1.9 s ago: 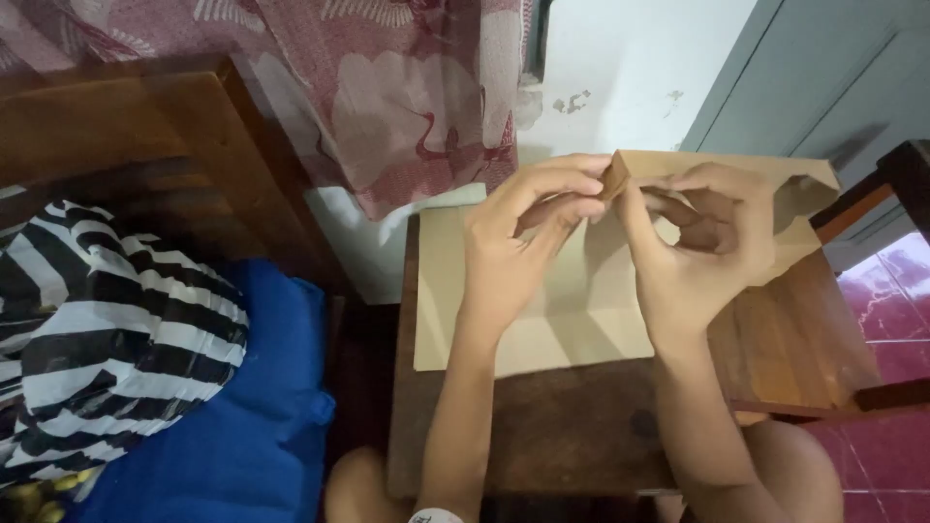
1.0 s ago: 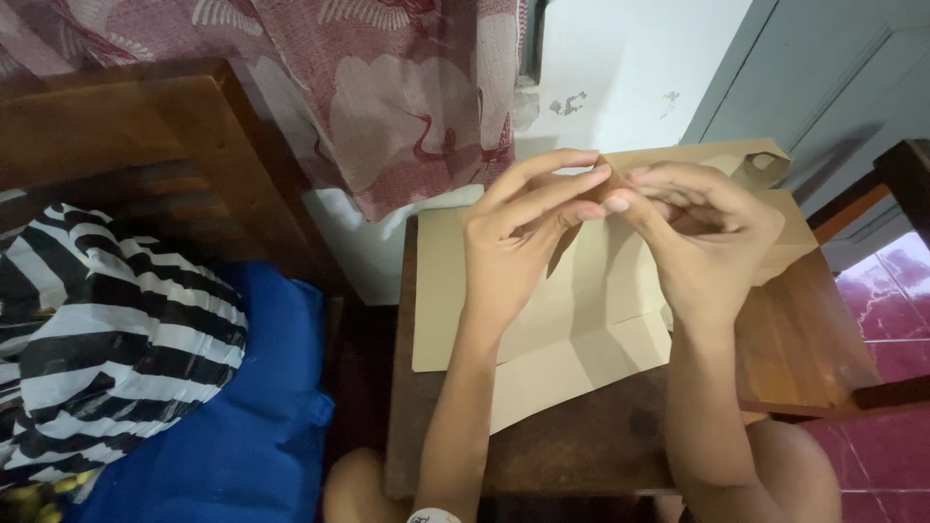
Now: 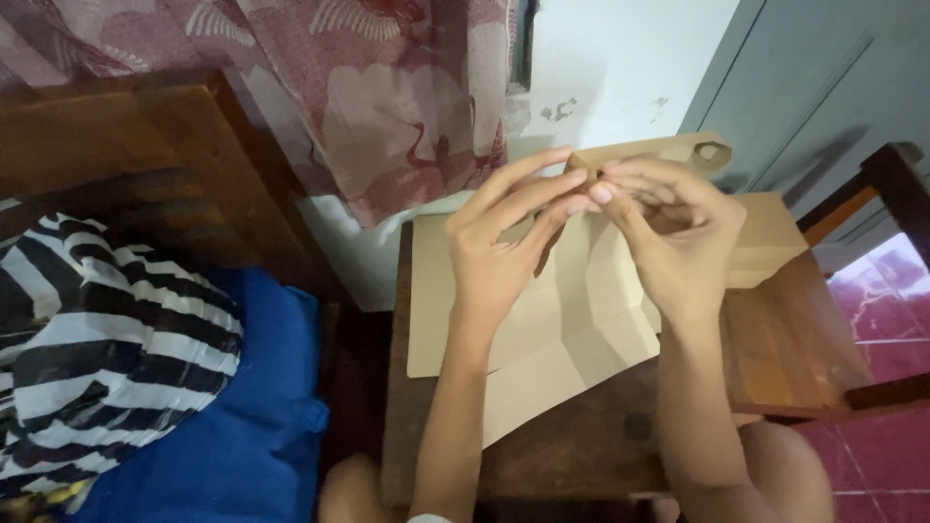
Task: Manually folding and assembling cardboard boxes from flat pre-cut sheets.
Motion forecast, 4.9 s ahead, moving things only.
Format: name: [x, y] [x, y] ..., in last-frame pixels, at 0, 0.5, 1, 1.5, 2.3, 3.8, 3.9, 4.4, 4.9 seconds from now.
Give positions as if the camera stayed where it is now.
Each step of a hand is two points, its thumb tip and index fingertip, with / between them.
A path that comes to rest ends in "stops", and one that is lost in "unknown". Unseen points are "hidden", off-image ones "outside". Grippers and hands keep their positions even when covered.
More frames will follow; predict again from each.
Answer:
brown cardboard box blank with scalloped lid: [584, 273] [560, 266] [573, 244] [555, 248] [599, 255] [593, 298] [594, 298] [600, 301] [592, 214]
left hand: [581, 197]/[582, 170] [510, 166]/[508, 151] [477, 158]/[477, 148] [435, 150]/[436, 137] [532, 155]/[382, 122] [604, 234]/[595, 252] [606, 228]/[596, 247] [622, 227]/[625, 196] [606, 237]/[582, 236]
right hand: [595, 189]/[611, 165] [751, 129]/[766, 133] [653, 232]/[679, 170] [664, 232]/[661, 246] [700, 229]/[690, 227] [627, 252]/[622, 248] [633, 257]/[628, 245] [641, 254]/[629, 239] [648, 219]/[644, 203]

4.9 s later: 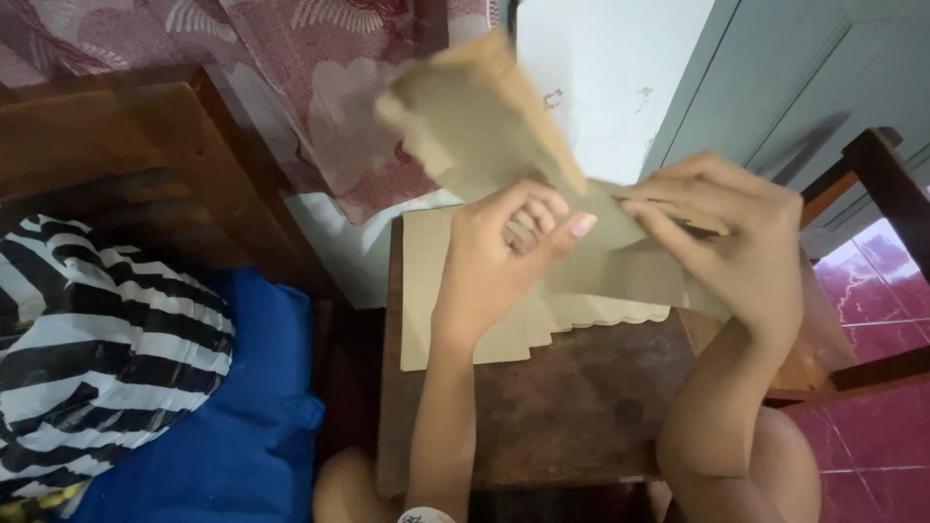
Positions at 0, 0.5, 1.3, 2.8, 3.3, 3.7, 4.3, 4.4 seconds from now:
brown cardboard box blank with scalloped lid: [574, 203] [530, 233] [518, 232] [538, 226] [548, 218] [552, 201] [542, 191] [541, 192]
left hand: [587, 225]/[565, 225] [509, 197]/[505, 186] [528, 206]/[521, 209] [512, 190]/[514, 194] [536, 185]/[471, 232] [543, 178]/[527, 148] [527, 177]/[522, 178] [525, 177]/[523, 165]
right hand: [629, 207]/[625, 191] [562, 250]/[550, 232] [573, 248]/[559, 247] [589, 227]/[587, 186] [645, 152]/[641, 145] [657, 134]/[661, 130] [642, 145]/[645, 145] [633, 151]/[637, 149]

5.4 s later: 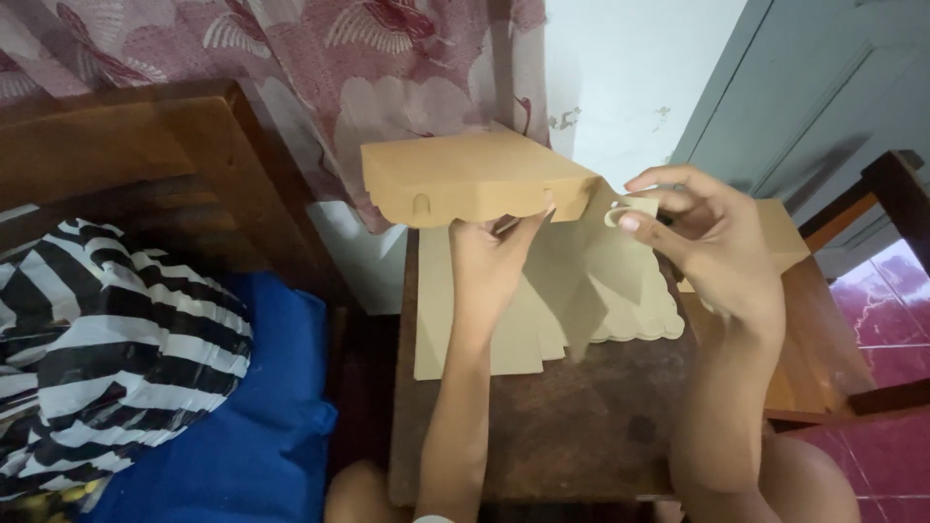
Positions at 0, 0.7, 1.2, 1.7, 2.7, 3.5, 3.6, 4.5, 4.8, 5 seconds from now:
brown cardboard box blank with scalloped lid: [552, 221] [558, 235] [572, 262] [598, 273] [610, 305] [595, 291] [597, 291] [575, 272] [561, 264] [564, 270]
left hand: [549, 204]/[544, 187] [540, 191]/[536, 175] [609, 241]/[596, 225] [625, 284]/[619, 175] [585, 245]/[580, 228] [568, 238]/[589, 245] [583, 233]/[599, 247] [522, 227]/[521, 228] [484, 213]/[489, 218] [483, 221]/[487, 230]
right hand: [620, 217]/[627, 191] [632, 202]/[642, 182] [602, 232]/[616, 146] [665, 172]/[671, 122] [715, 235]/[682, 194] [632, 225]/[605, 238] [616, 225]/[603, 232] [620, 215]/[627, 194] [653, 230]/[693, 179] [654, 229]/[667, 202]

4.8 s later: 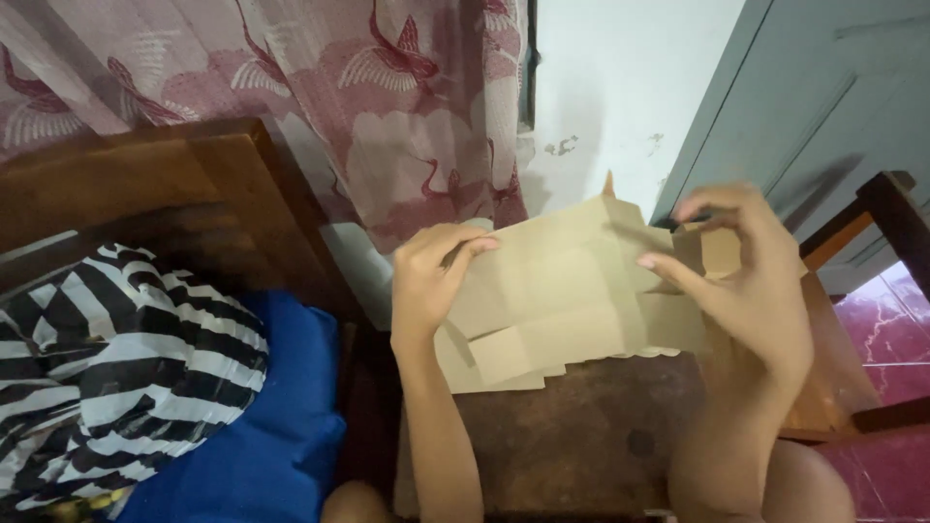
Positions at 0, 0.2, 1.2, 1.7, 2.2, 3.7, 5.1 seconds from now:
brown cardboard box blank with scalloped lid: [559, 288] [561, 294] [580, 263] [587, 246] [590, 252] [564, 241] [548, 253]
left hand: [488, 240]/[492, 245] [487, 248]/[490, 256] [561, 245]/[554, 246] [551, 225]/[547, 219] [577, 224]/[573, 215] [579, 220]/[576, 216] [557, 216]/[562, 208]
right hand: [644, 257]/[680, 211] [645, 256]/[656, 232] [611, 265]/[597, 268] [636, 230]/[636, 222] [624, 209]/[619, 209] [593, 210]/[599, 230] [582, 229]/[579, 222]

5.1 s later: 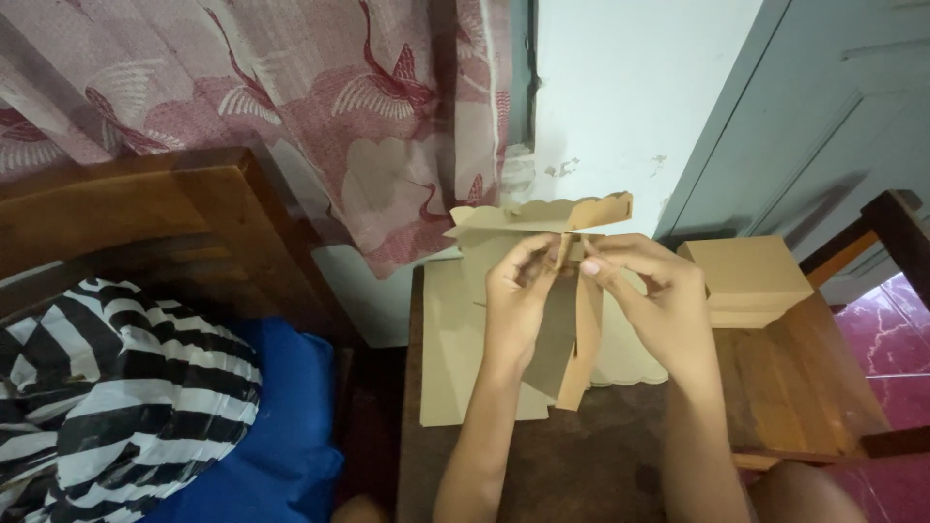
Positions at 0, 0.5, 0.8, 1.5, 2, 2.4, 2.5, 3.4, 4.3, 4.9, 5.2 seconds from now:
brown cardboard box blank with scalloped lid: [549, 288] [547, 294] [543, 297] [549, 281] [561, 277] [565, 270] [561, 271] [548, 267] [546, 266] [559, 270] [562, 266]
left hand: [557, 248]/[562, 238] [575, 263]/[567, 246] [571, 265]/[561, 244] [578, 266]/[563, 251] [566, 258]/[566, 243] [561, 255]/[563, 240] [552, 255]/[555, 240] [573, 270]/[566, 244] [564, 270]/[568, 246] [560, 281]/[559, 268] [559, 262]/[575, 252]
right hand: [584, 266]/[581, 259] [586, 261]/[588, 230] [560, 273]/[583, 235] [564, 281]/[588, 242] [567, 281]/[582, 238] [558, 281]/[582, 233] [556, 279]/[579, 233] [559, 275]/[573, 236] [581, 271]/[580, 297] [559, 295]/[588, 253] [564, 283]/[586, 244]

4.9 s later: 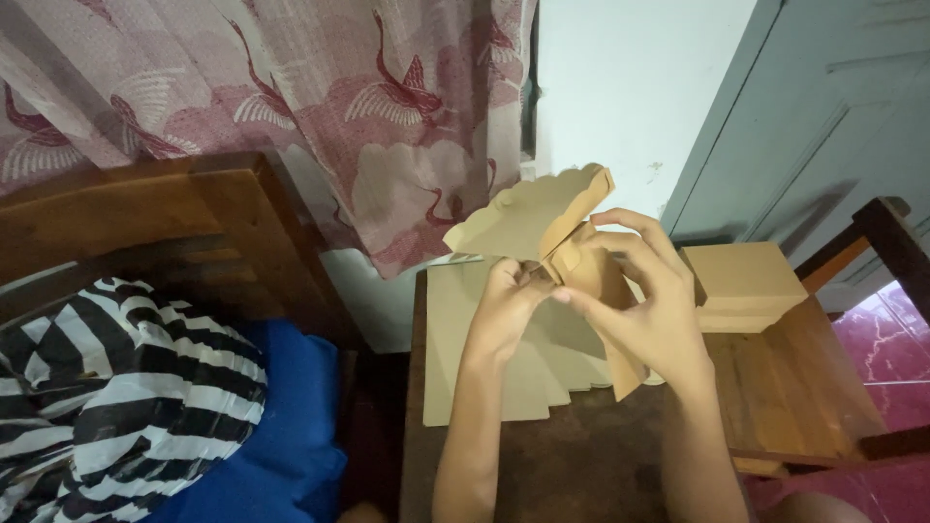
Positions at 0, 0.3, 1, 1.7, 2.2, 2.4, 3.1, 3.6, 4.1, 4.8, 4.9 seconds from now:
brown cardboard box blank with scalloped lid: [559, 269] [563, 264] [557, 268] [598, 272] [620, 268] [618, 269] [530, 293] [570, 283] [584, 270] [589, 260] [589, 259]
left hand: [561, 282]/[560, 269] [560, 261]/[575, 252] [559, 260]/[568, 251] [476, 240]/[504, 286] [485, 254]/[459, 223] [481, 259]/[484, 249] [472, 262]/[481, 265] [517, 259]/[521, 254] [525, 249]/[530, 244] stops
right hand: [559, 291]/[587, 250] [565, 279]/[585, 241] [563, 284]/[571, 263] [649, 275]/[658, 237] [744, 219]/[735, 206] [752, 219]/[740, 188] [636, 231]/[640, 200] [591, 256]/[612, 219] [582, 263]/[617, 234] [600, 261]/[615, 235] [597, 262]/[615, 235]

